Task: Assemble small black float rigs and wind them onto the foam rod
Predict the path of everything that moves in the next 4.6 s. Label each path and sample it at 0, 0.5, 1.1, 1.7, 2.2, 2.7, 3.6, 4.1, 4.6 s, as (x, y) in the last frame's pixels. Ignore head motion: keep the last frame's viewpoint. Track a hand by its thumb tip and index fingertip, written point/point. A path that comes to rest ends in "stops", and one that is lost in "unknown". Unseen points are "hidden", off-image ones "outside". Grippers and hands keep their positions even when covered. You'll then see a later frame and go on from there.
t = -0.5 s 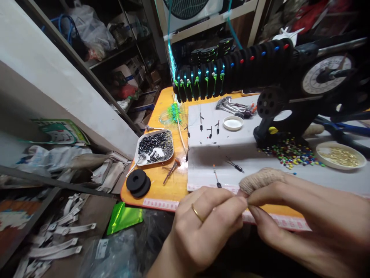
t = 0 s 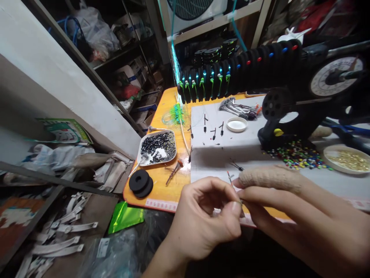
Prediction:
small black float rig with thin stem and line: (231, 182) (217, 182) (219, 184) (220, 180) (226, 186) (213, 180) (205, 171) stops
left hand: (250, 212)/(234, 208) (237, 207)/(242, 212) (236, 212)/(245, 211) (249, 213)/(246, 221) (256, 221)/(242, 223) (232, 206)/(232, 205) (194, 187)/(198, 188) (209, 196)/(202, 199) (208, 192)/(211, 191)
right hand: (246, 208)/(230, 198) (251, 205)/(245, 205) (252, 207)/(250, 214) (241, 211)/(244, 228) (252, 221)/(241, 217) (240, 207)/(237, 209) (217, 195)/(215, 193) (218, 197)/(215, 193) (220, 194)/(217, 193)

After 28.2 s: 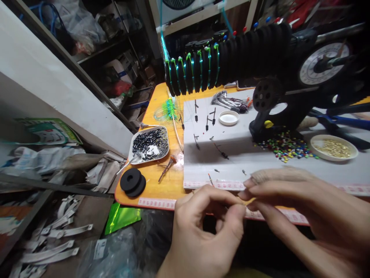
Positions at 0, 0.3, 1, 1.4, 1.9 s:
small black float rig with thin stem and line: (211, 180) (212, 179) (218, 178) (221, 179) (210, 182)
left hand: (242, 208)/(246, 216) (240, 206)/(241, 214) (236, 207)/(242, 216) (242, 211)/(231, 209) (231, 209)/(229, 208)

